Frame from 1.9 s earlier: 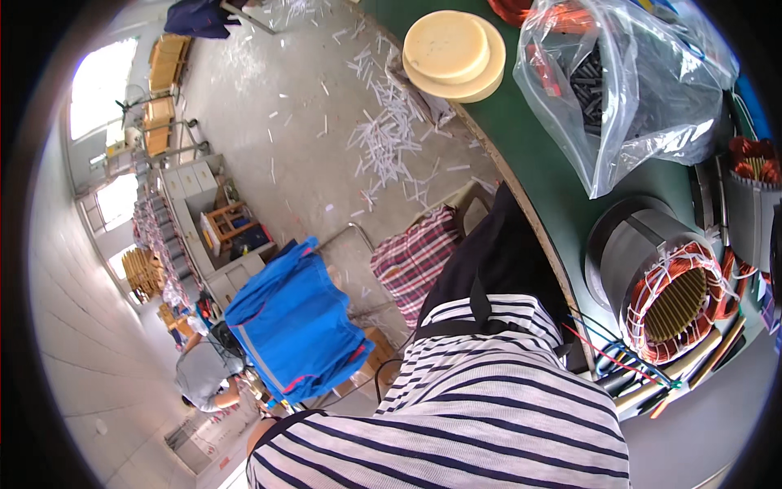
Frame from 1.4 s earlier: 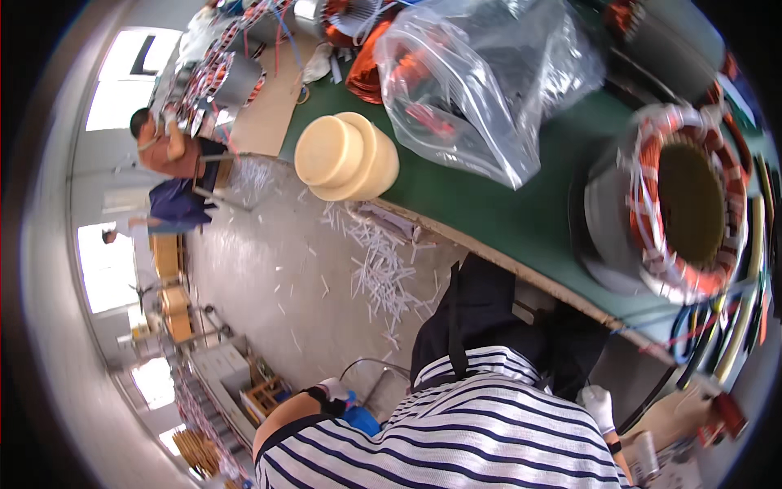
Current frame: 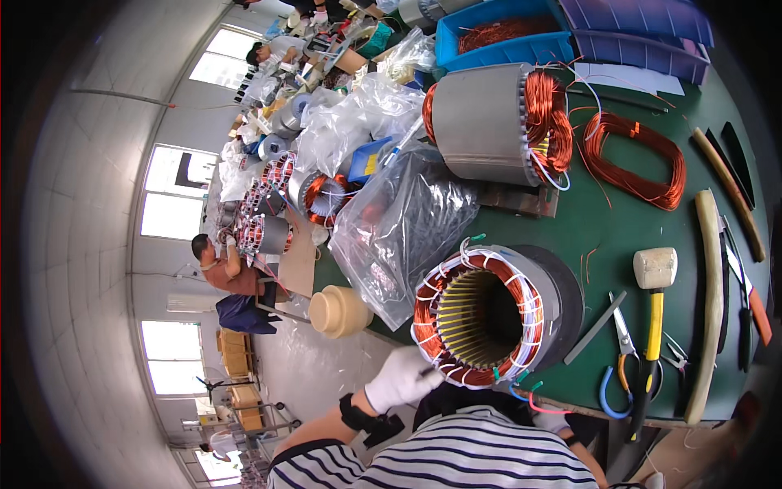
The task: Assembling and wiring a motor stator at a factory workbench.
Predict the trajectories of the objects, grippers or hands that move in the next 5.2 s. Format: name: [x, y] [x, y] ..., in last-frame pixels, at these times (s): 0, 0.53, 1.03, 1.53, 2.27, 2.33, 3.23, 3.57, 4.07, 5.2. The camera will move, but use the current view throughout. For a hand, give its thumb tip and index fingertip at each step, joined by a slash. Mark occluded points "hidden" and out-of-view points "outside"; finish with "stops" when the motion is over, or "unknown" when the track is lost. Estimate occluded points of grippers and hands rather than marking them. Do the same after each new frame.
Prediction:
copper-wound stator with white lacing and lead wires: [489, 315] [497, 313] [524, 268] [517, 289] [528, 291] [527, 290] [525, 285] [524, 277] [515, 301] [497, 313]
left hand: [443, 371]/[446, 359] [444, 280]/[443, 243] [491, 225]/[495, 208] [493, 234]/[495, 216] [508, 229]/[518, 206] [506, 231]/[516, 207] [457, 293]/[464, 263] [452, 287]/[463, 261] [444, 313]/[438, 281] [476, 364]/[478, 355]
right hand: [534, 409]/[538, 403] [563, 465]/[565, 463] [602, 360]/[603, 331] [508, 224]/[514, 208] [543, 229]/[541, 214] [535, 237]/[533, 216] [571, 283]/[588, 249] [567, 276]/[592, 239] [605, 317]/[620, 281] [534, 378]/[554, 376]

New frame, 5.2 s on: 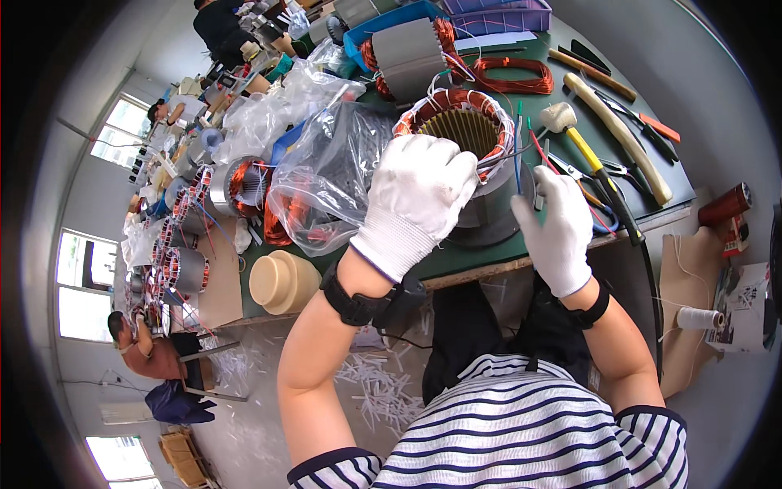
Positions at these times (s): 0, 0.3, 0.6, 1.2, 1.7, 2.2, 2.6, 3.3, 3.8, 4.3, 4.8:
copper-wound stator with white lacing and lead wires: [462, 144] [446, 138] [452, 145] stops
left hand: [469, 179]/[469, 155] [504, 176]/[506, 160] [512, 143]/[506, 134] [462, 112]/[464, 119] [504, 227]/[510, 200] [508, 168]/[497, 161] [487, 149]/[478, 141] [346, 197]/[344, 199] [350, 185]/[349, 185] [342, 196]/[343, 200] [434, 234]/[434, 216]
right hand: [521, 198]/[536, 169] [533, 189]/[540, 162] [524, 159]/[532, 138] [501, 182]/[495, 166] [524, 209]/[517, 188] [554, 182]/[562, 154] [515, 209]/[495, 178] [496, 163]/[489, 152] [490, 167]/[485, 155] [489, 171]/[485, 160] [480, 214]/[468, 185]

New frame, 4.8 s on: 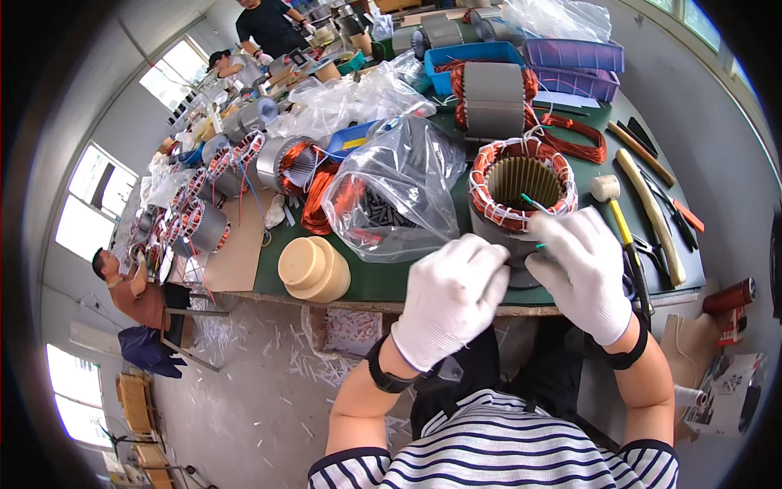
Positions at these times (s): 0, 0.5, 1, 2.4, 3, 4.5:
short black insulating sleeve: hidden [487, 200] [500, 197] [516, 207] [525, 214] [539, 219]
left hand: [494, 266]/[500, 251] [490, 201]/[492, 191] [502, 199]/[507, 188] [522, 214]/[521, 202] [520, 217]/[516, 209] [529, 229]/[528, 211]
right hand: [538, 259]/[540, 232] [551, 221]/[553, 210] [550, 222]/[550, 213] [537, 223]/[536, 208] [545, 221]/[545, 200] [573, 223]/[568, 210]

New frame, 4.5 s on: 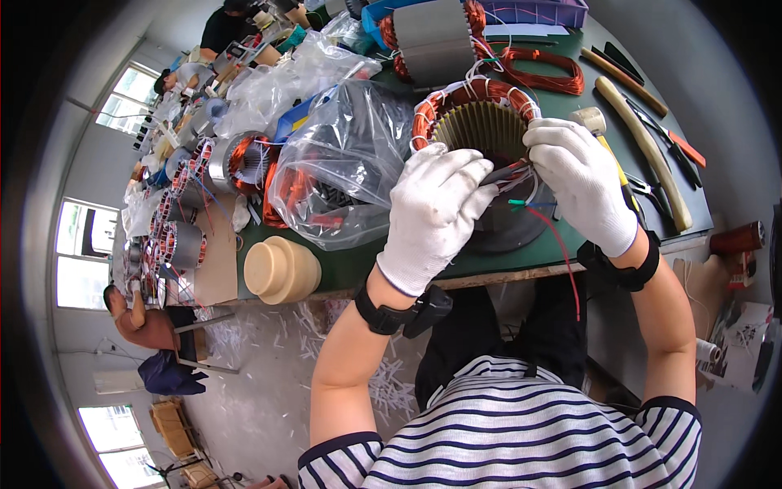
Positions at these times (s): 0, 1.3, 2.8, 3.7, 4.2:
left hand: [490, 187]/[486, 166] [411, 194]/[418, 166] [345, 192]/[344, 197] [331, 190]/[317, 189] [476, 201]/[471, 176]
right hand: [548, 171]/[538, 157] [497, 244]/[498, 217] [542, 228]/[540, 188] [530, 197]/[516, 170] [531, 201]/[517, 179]

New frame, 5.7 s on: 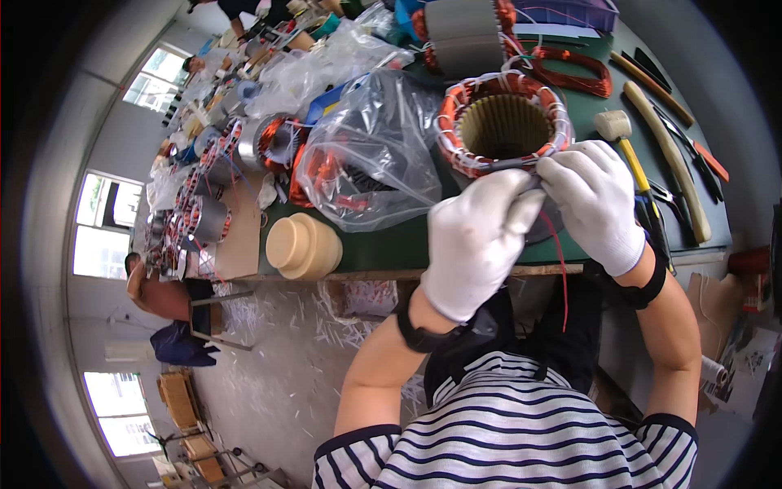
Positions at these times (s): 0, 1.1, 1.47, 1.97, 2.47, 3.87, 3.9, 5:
short black insulating sleeve: hidden hidden [460, 196] [512, 197] hidden [528, 196] stops
white lacing string: hidden hidden hidden hidden hidden [691, 287] [690, 283] [673, 298]
left hand: [537, 193]/[527, 179] [367, 170]/[361, 164] [449, 193]/[446, 178] [518, 198]/[512, 187] [523, 197]/[490, 171] [622, 338]/[630, 328] [619, 336]/[627, 326] [653, 309]/[650, 311]
right hand: [556, 188]/[545, 165] [560, 207]/[557, 188] [553, 202]/[554, 189] [553, 199]/[556, 189] [565, 205]/[557, 185] [692, 292]/[694, 291] [690, 291]/[692, 290] [655, 342]/[650, 341]

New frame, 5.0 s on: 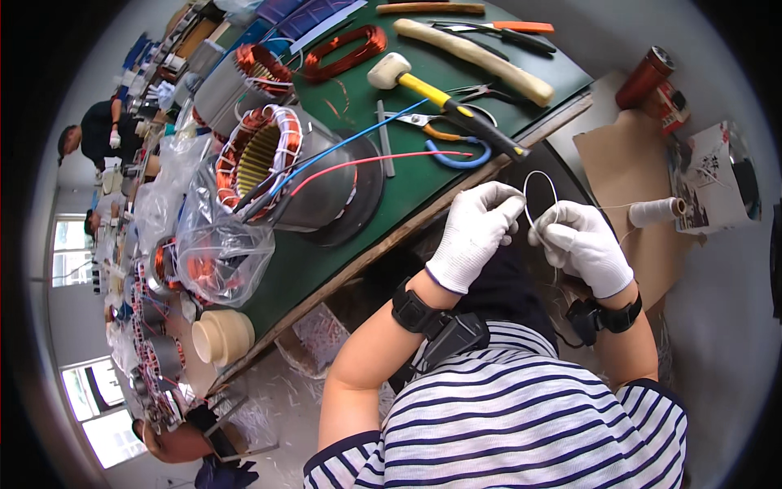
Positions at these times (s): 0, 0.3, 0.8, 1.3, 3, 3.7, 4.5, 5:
white lacing string: [538, 175] [534, 219] [524, 184] [478, 153] [419, 228] [409, 262] [360, 272] [355, 282]
left hand: [520, 200]/[525, 203] [515, 246]/[519, 206] [495, 219]/[495, 204] [463, 81]/[458, 82] [389, 315]/[390, 309] [404, 319]/[412, 314] [354, 301]/[363, 285] [350, 298]/[349, 286]
right hand: [546, 229]/[542, 232] [542, 201]/[530, 208] [532, 103]/[522, 110] [483, 167]/[475, 182] [438, 189]/[417, 175] [414, 156]/[396, 167] [363, 260]/[356, 260] [359, 269]/[351, 268]

